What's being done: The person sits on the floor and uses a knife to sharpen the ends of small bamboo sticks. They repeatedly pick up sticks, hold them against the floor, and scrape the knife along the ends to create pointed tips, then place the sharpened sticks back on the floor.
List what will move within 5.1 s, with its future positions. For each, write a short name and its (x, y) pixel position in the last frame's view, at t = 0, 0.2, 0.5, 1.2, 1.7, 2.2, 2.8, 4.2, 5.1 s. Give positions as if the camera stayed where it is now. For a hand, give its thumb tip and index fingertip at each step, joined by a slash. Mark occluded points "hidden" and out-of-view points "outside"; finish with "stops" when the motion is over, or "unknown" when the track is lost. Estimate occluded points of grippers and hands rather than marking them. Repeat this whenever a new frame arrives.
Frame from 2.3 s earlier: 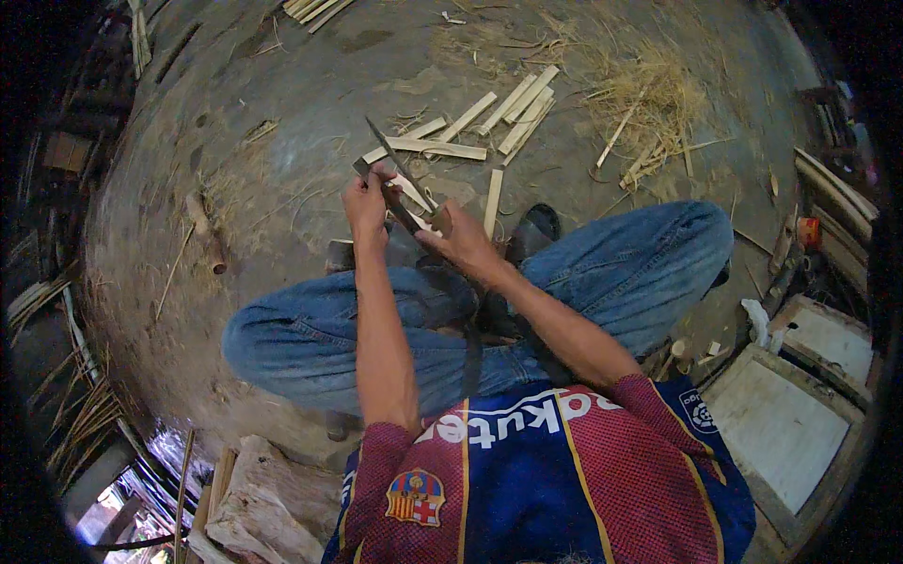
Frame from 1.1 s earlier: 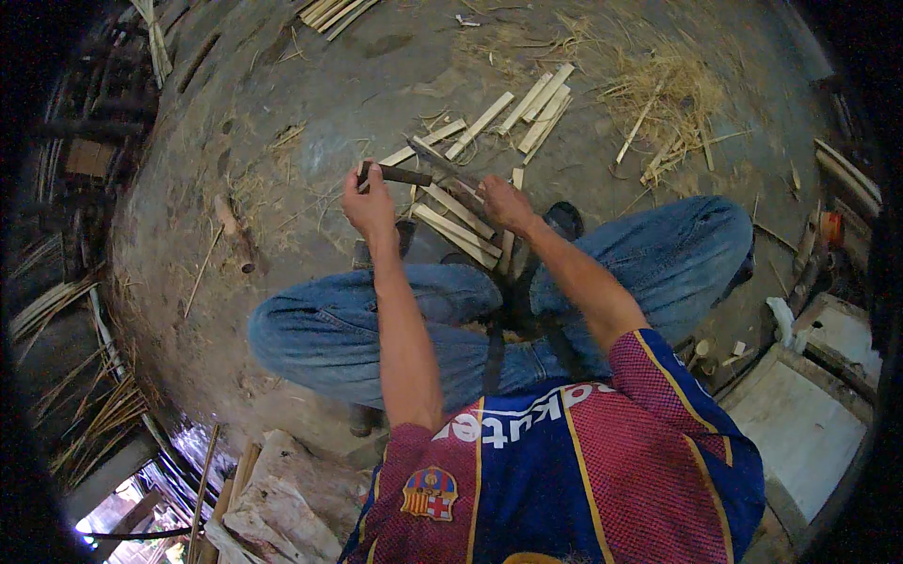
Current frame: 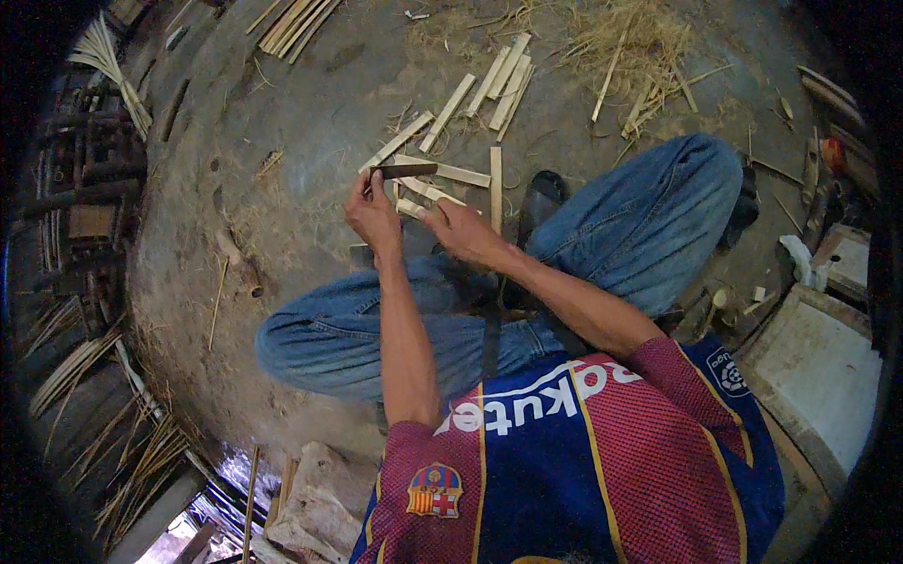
long knife: (419, 195) (418, 192) (430, 200) (461, 195) (421, 190) (428, 196) (465, 199) (421, 171) (444, 156)
flat bamboo strip: (405, 171) (405, 171) (404, 169) (399, 169) (393, 173) (387, 178) (395, 169) (436, 135) (444, 149)
left hand: (379, 175)/(370, 172) (372, 176)/(364, 173) (374, 171)/(366, 170) (386, 166)/(375, 166) (379, 166)/(373, 172) (372, 171)/(369, 177) (374, 163)/(365, 166) (451, 177)/(450, 189) (465, 181)/(458, 171)
right hand: (425, 213)/(440, 222) (429, 213)/(445, 221) (444, 213)/(459, 221) (464, 209)/(475, 234) (435, 222)/(451, 234) (446, 220)/(459, 231) (468, 217)/(484, 228) (477, 191)/(479, 179) (495, 176)/(498, 161)

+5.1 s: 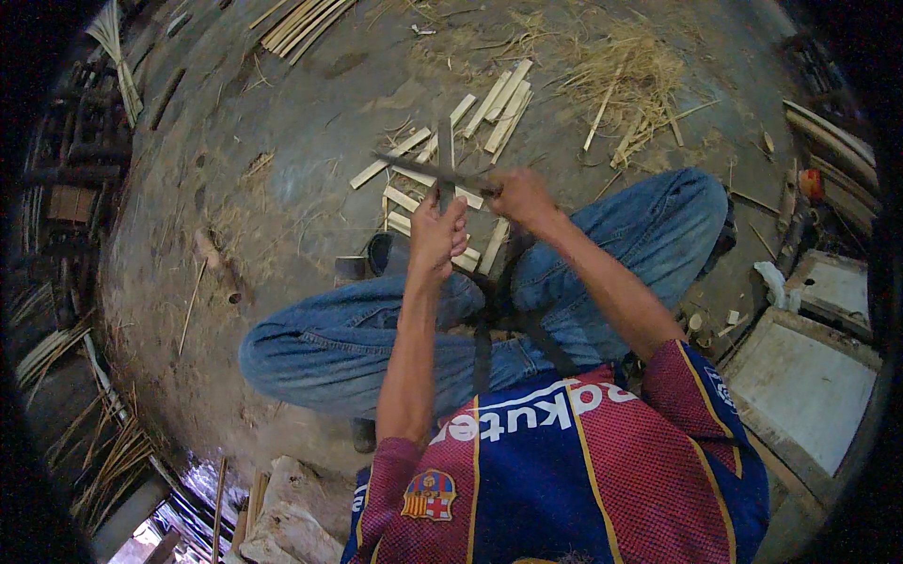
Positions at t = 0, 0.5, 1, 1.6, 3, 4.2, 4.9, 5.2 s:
long knife: (440, 173) (502, 135) (450, 186) (419, 189) (467, 159) (393, 190) (451, 219) (432, 212)
flat bamboo strip: (446, 166) (461, 188) (456, 169) (436, 170) (400, 183) stops
left hand: (465, 200)/(458, 190) (461, 193)/(486, 187) (468, 198)/(480, 209) (447, 200)/(465, 205) (362, 169)/(371, 173) (378, 181)/(389, 203) stops
right hand: (489, 198)/(493, 183) (511, 159)/(522, 161) (491, 192)/(488, 185) (472, 209)/(470, 194) (468, 200)/(486, 213) (419, 233)/(435, 238) (454, 237)/(460, 255) (438, 240)/(452, 249)

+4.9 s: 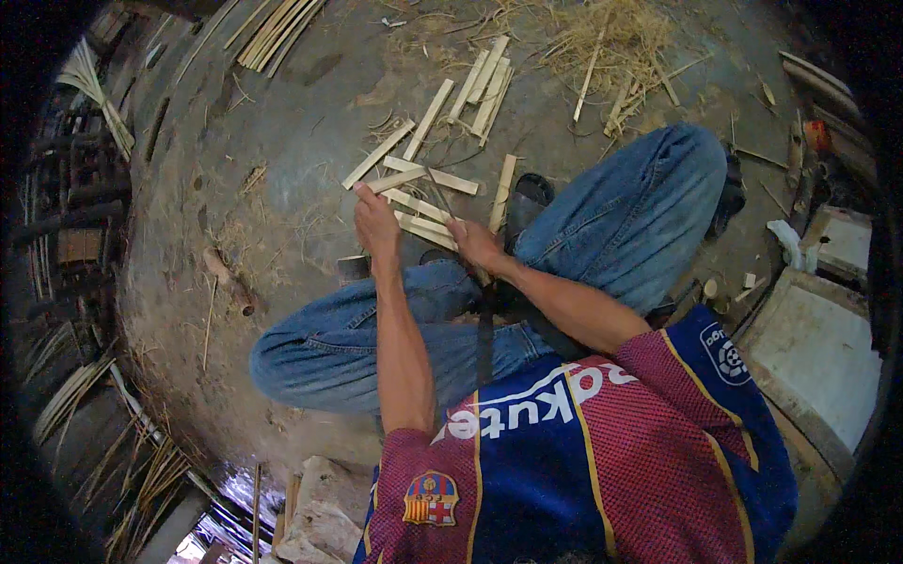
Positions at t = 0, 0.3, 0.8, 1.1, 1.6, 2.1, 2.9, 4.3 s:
long knife: (444, 204) (423, 200) (429, 203) (440, 202) (445, 208) (450, 202) (447, 200) (446, 195)
flat bamboo strip: (395, 179) (388, 180) (389, 179) (391, 184) (395, 189) (396, 182) (396, 175) (361, 204)
left hand: (362, 181)/(386, 199) (362, 181)/(384, 198) (361, 179)/(380, 196) (363, 180)/(381, 196) (364, 178)/(385, 198) (356, 169)/(372, 169) (347, 178)/(357, 178) (328, 189)/(335, 195)
right hand: (449, 222)/(458, 238) (432, 227)/(448, 235) (437, 227)/(452, 234) (445, 222)/(457, 232) (451, 225)/(461, 233) (459, 209)/(461, 240) (452, 205)/(457, 233) (456, 210)/(465, 219)

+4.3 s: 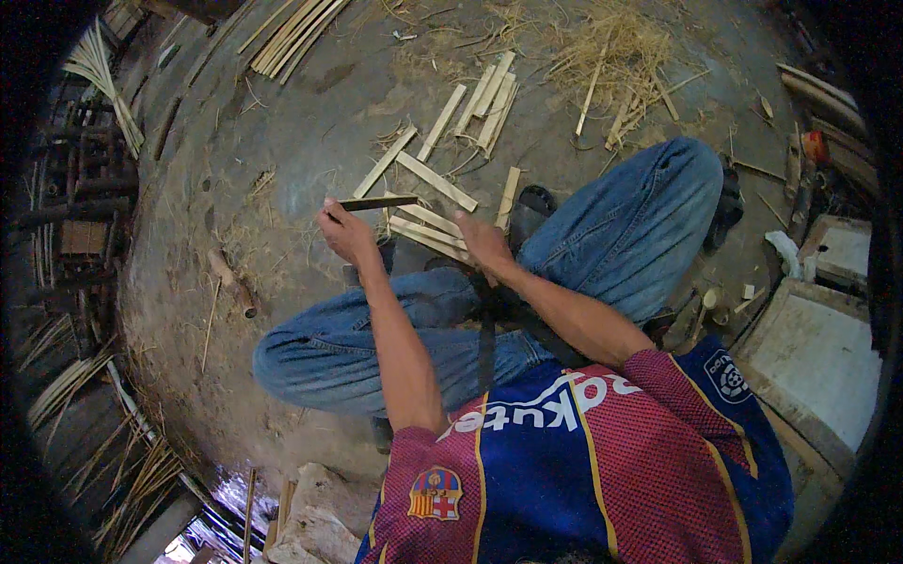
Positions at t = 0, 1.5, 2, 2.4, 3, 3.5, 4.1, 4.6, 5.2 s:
long knife: (450, 209) (437, 198) (454, 154) (449, 165) (424, 207) (446, 206) (425, 208) (424, 209) (440, 213)
flat bamboo strip: (375, 203) (429, 212) stops
flat bamboo strip: (436, 180) (393, 216) (384, 192) (390, 188) (396, 179) (395, 181) (386, 186) stops
pale bamboo strip: (442, 123) (442, 123) (436, 125) (444, 146) stops
left hand: (336, 199)/(342, 206) (343, 201)/(347, 206) (350, 191)/(344, 191) (350, 189)/(353, 196) (364, 186)/(364, 186) (368, 184)/(365, 183) (367, 183)/(364, 190) (360, 188)/(361, 195) (360, 186)/(354, 187)
right hand: (460, 224)/(468, 234) (446, 224)/(456, 210) (456, 179)/(467, 185) (458, 191)/(467, 203) (429, 225)/(442, 234) (454, 224)/(469, 230) (442, 229)/(450, 241) (439, 231)/(447, 240) (452, 223)/(464, 232)

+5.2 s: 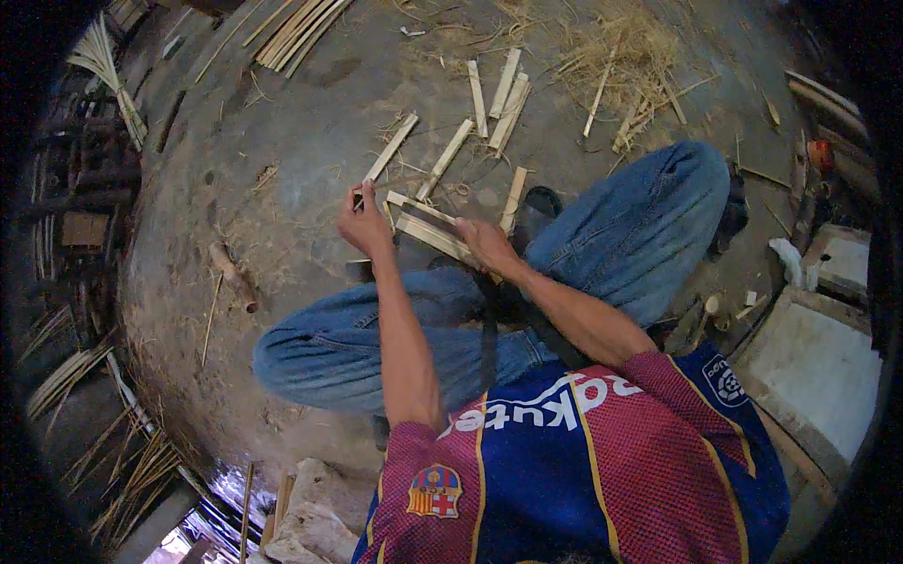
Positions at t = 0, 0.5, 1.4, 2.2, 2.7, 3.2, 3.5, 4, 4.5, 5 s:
long knife: (446, 211) (456, 147) (421, 184) (479, 142) (552, 96) (423, 188) (515, 118) (427, 179) (469, 126) (476, 133)
flat bamboo strip: (389, 188) (418, 188) (438, 142) (452, 148) (478, 144) (444, 153) (476, 161) (437, 152) (451, 158) (462, 168)
left hand: (367, 182)/(361, 183) (383, 173)/(369, 169) (450, 185)/(444, 187) (465, 179)/(458, 171) (475, 186)/(474, 166) (460, 196)/(461, 199) (481, 195)/(490, 194) (444, 185)/(464, 195) (451, 191)/(470, 202) (467, 199)/(481, 213)
right hand: (458, 221)/(469, 230) (461, 194)/(475, 190) (478, 204)/(477, 186) (503, 164)/(508, 155) (542, 132)/(552, 134) (488, 191)/(485, 179) (529, 144)/(529, 134) (483, 184)/(479, 172) (509, 158)/(508, 148) (520, 155)/(526, 152)

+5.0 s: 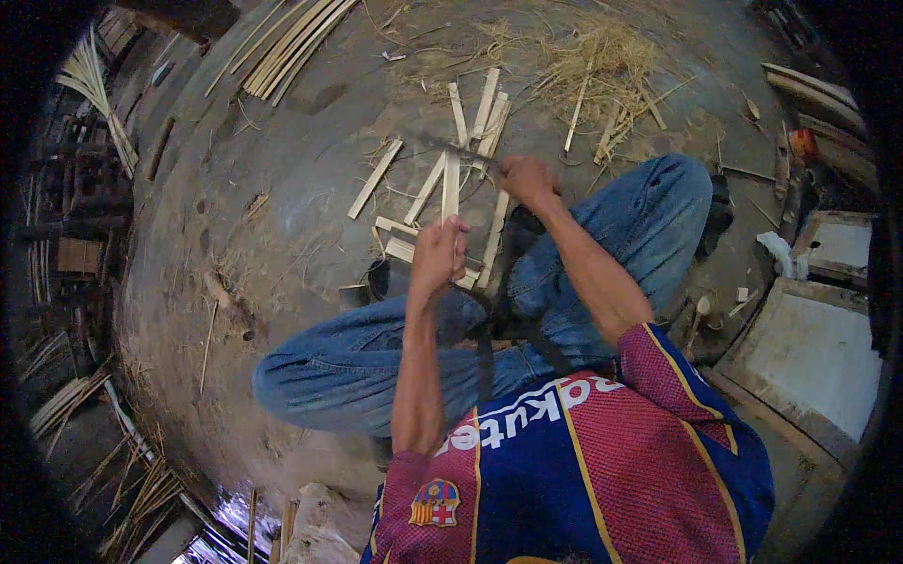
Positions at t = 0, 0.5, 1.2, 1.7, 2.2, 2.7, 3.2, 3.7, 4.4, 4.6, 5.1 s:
long knife: (463, 154) (413, 182) (455, 183) (441, 207) (399, 225) (404, 227) (413, 232) (439, 226) (418, 229) (425, 231) (444, 233)
flat bamboo strip: (450, 190) (369, 208) (391, 211) (391, 209) (401, 205) (396, 209) stops
left hand: (456, 220)/(470, 234) (395, 213)/(400, 196) (353, 205)/(364, 205) (350, 206)/(365, 208) (364, 204)/(384, 217) (364, 206)/(386, 218) (352, 207)/(373, 220) (362, 205)/(383, 220) (358, 208)/(386, 225) (355, 210)/(386, 221) (360, 211)/(387, 217)
right hand: (506, 174)/(513, 171) (430, 225)/(439, 231) (459, 212)/(480, 225) (450, 236)/(465, 231) (411, 235)/(422, 245) (428, 244)/(439, 250) (430, 254)/(441, 254) (445, 252)/(455, 262) (434, 260)/(443, 269) (444, 257)/(451, 265) (451, 263)/(462, 275)

